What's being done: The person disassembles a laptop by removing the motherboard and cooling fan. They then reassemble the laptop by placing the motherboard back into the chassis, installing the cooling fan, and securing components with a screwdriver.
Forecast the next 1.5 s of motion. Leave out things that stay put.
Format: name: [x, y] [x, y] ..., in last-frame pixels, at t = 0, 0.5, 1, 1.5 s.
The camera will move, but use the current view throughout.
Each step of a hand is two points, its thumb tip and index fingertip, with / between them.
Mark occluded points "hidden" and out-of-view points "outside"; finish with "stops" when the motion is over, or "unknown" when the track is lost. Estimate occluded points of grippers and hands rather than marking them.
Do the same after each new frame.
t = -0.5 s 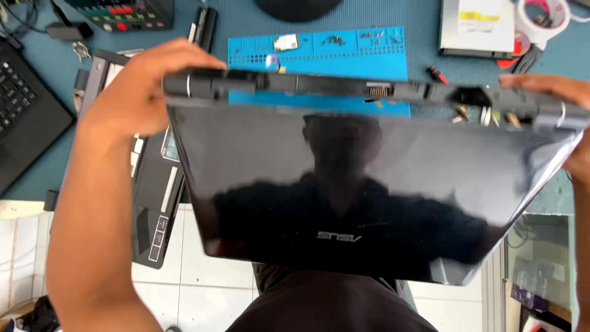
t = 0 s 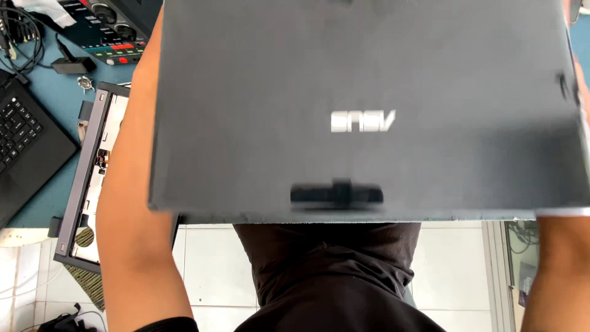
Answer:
partly disassembled ASUS laptop: [367, 111] [342, 63] [337, 118] [333, 128]
left hand: [216, 65]/[223, 52] [230, 46]/[229, 58] [230, 96]/[243, 114] [235, 102]/[245, 110]

